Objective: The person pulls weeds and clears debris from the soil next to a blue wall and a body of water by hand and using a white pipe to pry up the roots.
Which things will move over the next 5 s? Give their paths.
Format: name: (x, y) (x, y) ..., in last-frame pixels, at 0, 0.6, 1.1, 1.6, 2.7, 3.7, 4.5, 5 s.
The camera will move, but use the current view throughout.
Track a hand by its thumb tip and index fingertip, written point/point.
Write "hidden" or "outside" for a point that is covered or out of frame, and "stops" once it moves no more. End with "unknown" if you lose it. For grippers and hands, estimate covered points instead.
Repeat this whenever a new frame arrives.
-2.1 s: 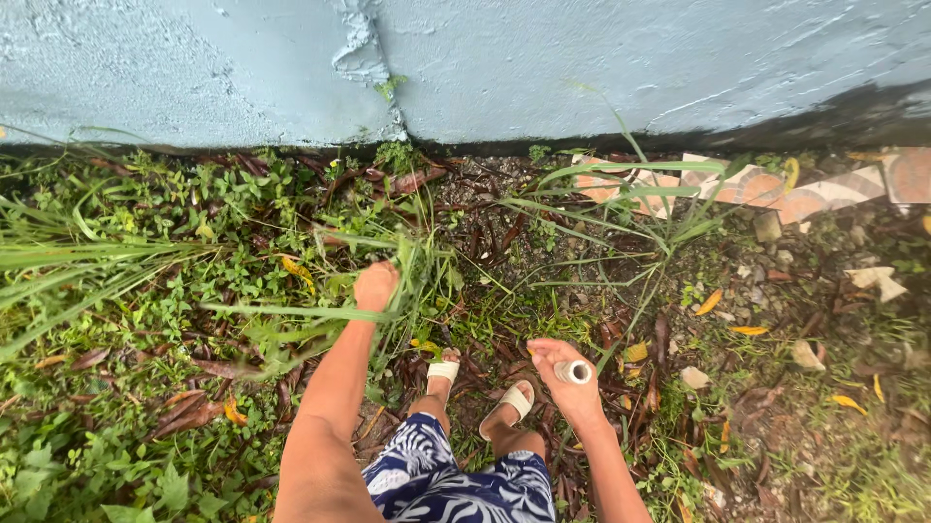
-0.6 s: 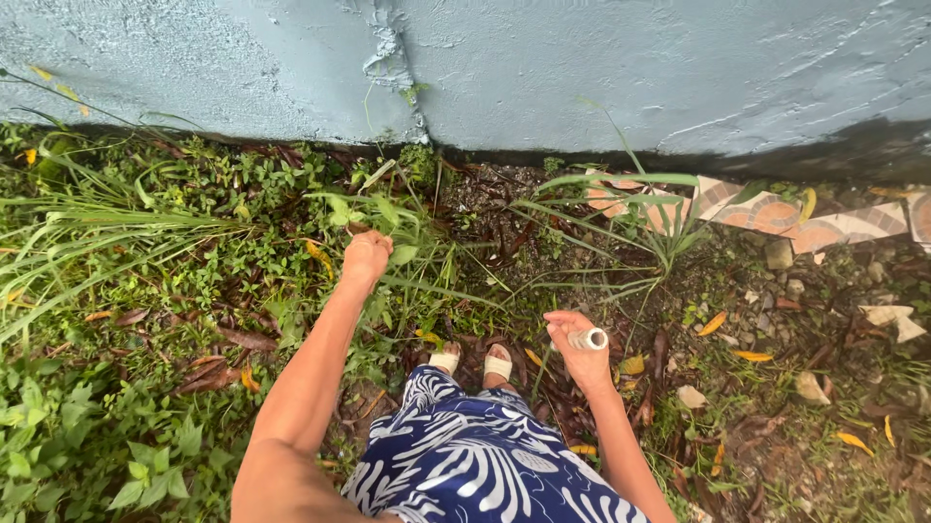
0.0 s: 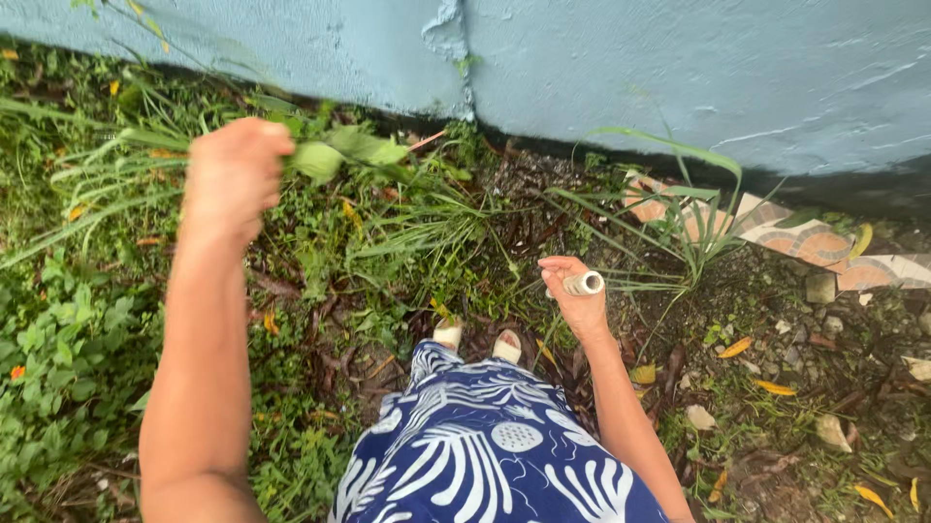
white pipe with blade: (579, 285) (540, 276) (408, 238) (332, 231) (412, 240) (526, 264) (587, 232) (499, 243)
bunch of leafy weeds: (323, 151) (7, 307) outside outside (282, 190) (481, 281) (460, 285) (370, 251)
left hand: (264, 125)/(281, 131) outside outside outside (256, 153)/(266, 146) (406, 276)/(432, 252) (363, 298)/(365, 290) (324, 248)/(331, 249)
right hand: (543, 274)/(543, 263) (506, 275)/(505, 264) (381, 257)/(378, 220) (314, 256)/(321, 254) (380, 250)/(386, 249) (488, 257)/(499, 269) (549, 230)/(554, 238) (467, 260)/(466, 243)

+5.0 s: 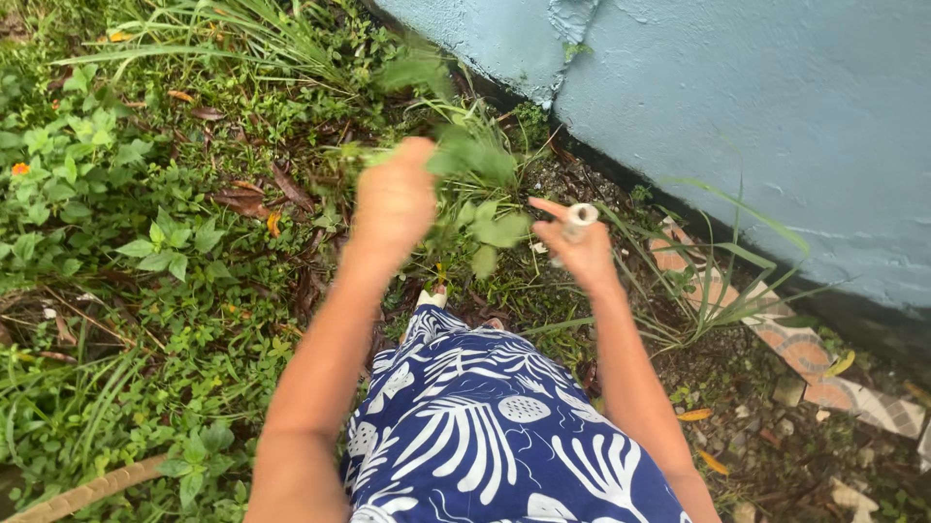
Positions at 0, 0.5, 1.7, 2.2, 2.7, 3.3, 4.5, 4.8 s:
white pipe with blade: (573, 227) (557, 201) (511, 233) (534, 247) (553, 246) (659, 358) (529, 303) (416, 285)
bunch of leafy weeds: (465, 182) (547, 168) (491, 205) (518, 219) (536, 217) (612, 332) hidden hidden
left hand: (424, 160)/(429, 164) (546, 190)/(540, 176) (324, 202)/(326, 203) (329, 216)/(330, 215) (420, 222)/(427, 214) (491, 265)/(492, 259) (532, 265)/(543, 284) (441, 281)/(434, 288)
right hand: (536, 230)/(539, 214) (516, 201)/(521, 188) (473, 227)/(490, 227) (498, 242)/(513, 242) (517, 240)/(532, 237) (625, 344)/(661, 312) (503, 292)/(515, 255) (445, 325)/(457, 282)

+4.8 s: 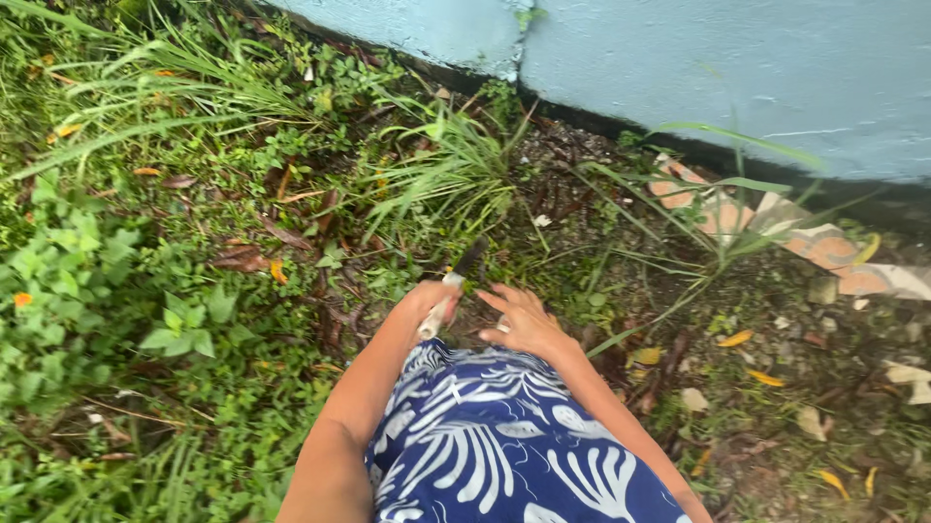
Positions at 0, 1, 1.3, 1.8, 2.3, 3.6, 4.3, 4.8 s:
white pipe with blade: (441, 302) (405, 163) (430, 273) (358, 283) (500, 321) (567, 398) (563, 342) (602, 459)
broad yellow leaf: (646, 356) (646, 356) (646, 356) (646, 356) (646, 356) (646, 356) (646, 356) (662, 392)
left hand: (463, 291)/(459, 300) (405, 168)/(399, 168) (420, 286)/(417, 281) (366, 297)/(352, 293) (499, 341)/(494, 327) (549, 407)/(557, 395) (563, 360)/(554, 358) (584, 468)/(593, 455)
right hand: (485, 340)/(483, 294) (455, 382)/(477, 357) (453, 384)/(474, 360) (467, 396)/(492, 377) (484, 416)/(510, 403) (502, 419)/(532, 425) (506, 465)/(534, 474) (536, 486)/(563, 496)

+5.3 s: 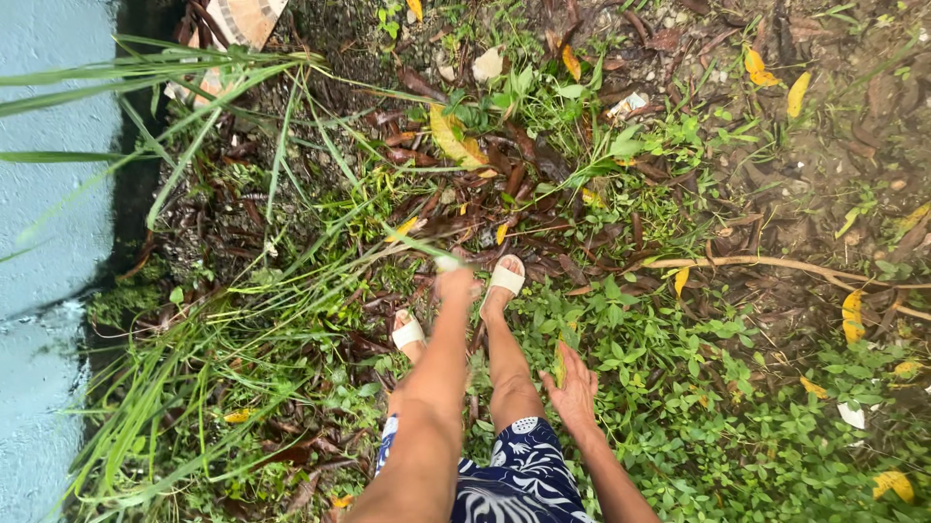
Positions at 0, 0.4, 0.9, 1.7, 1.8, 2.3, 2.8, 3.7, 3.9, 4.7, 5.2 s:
white pipe with blade: (449, 267) (539, 251) (414, 214) (395, 279) (396, 277) (473, 285) (482, 242) (299, 347) (265, 418) (298, 385) (346, 319)
left hand: (472, 269)/(467, 274) (542, 277)/(530, 249) (433, 221)/(428, 227) (413, 283)/(395, 279) (417, 276)/(414, 284) (472, 309)/(464, 284) (492, 261)/(487, 252) (312, 358)/(304, 356) (276, 433)/(272, 433) (313, 393)/(310, 393) (358, 335)/(355, 327)
right hand: (541, 377)/(562, 343) (540, 371)/(560, 337) (538, 380)/(560, 348) (530, 380)/(552, 347) (525, 379)/(546, 345) (504, 347)/(518, 307) (496, 357)/(510, 318) (444, 383)/(448, 343) (429, 389)/(430, 348) (393, 396)/(388, 356) (397, 351)/(382, 320)

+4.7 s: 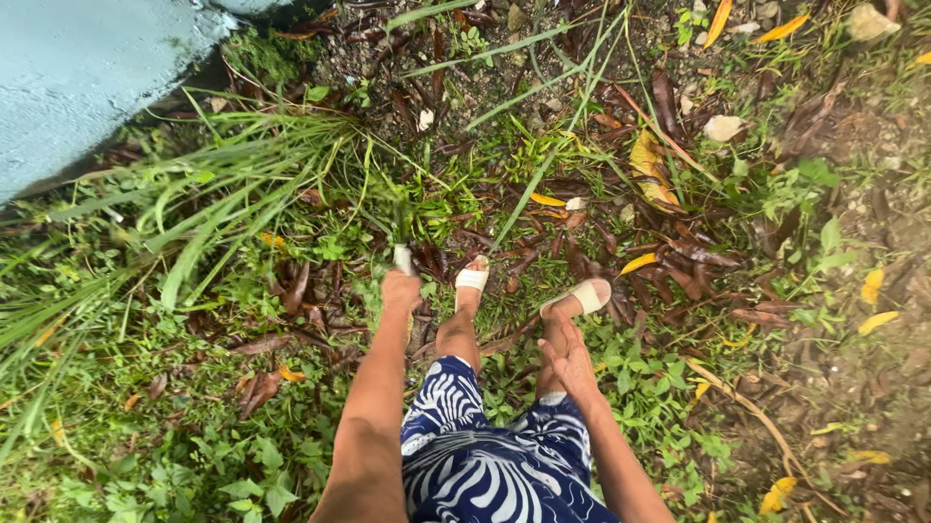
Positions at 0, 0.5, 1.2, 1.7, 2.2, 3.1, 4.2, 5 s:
white pipe with blade: (403, 260) (516, 244) (566, 170) (571, 124) (549, 150) (564, 172) (576, 160) (677, 140)
small tuft of grass: hidden hidden hidden (462, 175) (436, 196) (423, 185) (400, 196) hidden
left hand: (415, 278)/(405, 274) (525, 266)/(512, 254) (501, 158)/(508, 153) (476, 153)/(469, 139) (447, 207)/(449, 205) (435, 190)/(435, 193) (398, 208)/(397, 214) (514, 112)/(509, 114)
right hand: (539, 341)/(555, 305) (564, 306)/(566, 272) (536, 167)/(535, 144) (542, 124)/(566, 90) (523, 145)/(535, 117) (556, 162)/(552, 146) (571, 148)/(570, 137) (671, 122)/(667, 116)

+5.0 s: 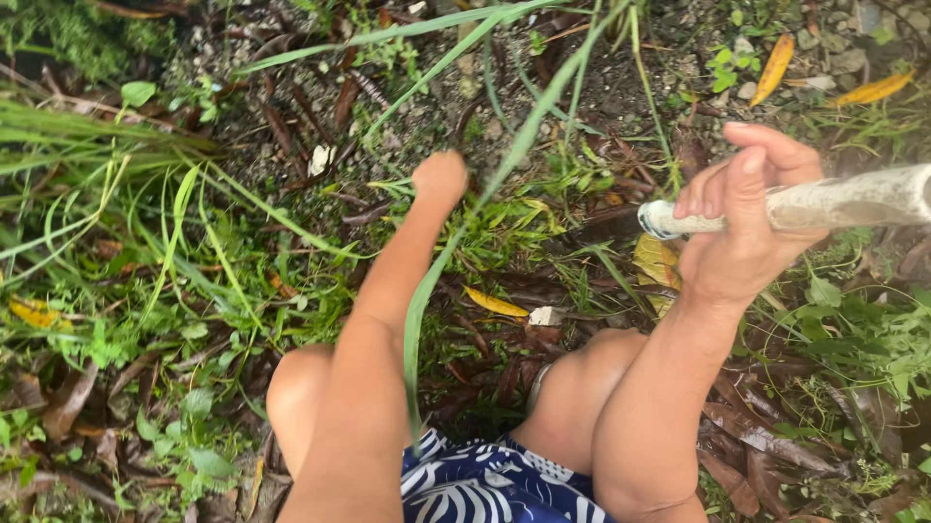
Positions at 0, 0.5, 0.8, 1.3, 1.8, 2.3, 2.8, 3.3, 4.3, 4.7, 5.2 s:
white pipe with blade: (771, 208) (804, 203) (796, 198) (883, 240) (892, 239) outside (907, 258) (789, 204) (770, 197) (729, 194) (677, 166)
left hand: (457, 166)/(451, 169) (469, 206)/(465, 203) (573, 236)/(567, 237) (441, 180)/(438, 171) (541, 191)/(554, 170) (627, 212)/(625, 200) (498, 160)/(496, 162) (466, 192)/(465, 156) (476, 159)/(477, 148) (472, 136)/(472, 131) (462, 172)/(471, 167)
right hand: (757, 157)/(740, 147) (809, 154)/(785, 142) (788, 146)/(768, 141) (923, 189)/(889, 175) (912, 184)/(877, 172) (912, 212)/(879, 183) (868, 208)/(849, 177) (765, 156)/(744, 135) (753, 150)/(724, 138) (697, 163)/(678, 138) (630, 130)/(616, 118)

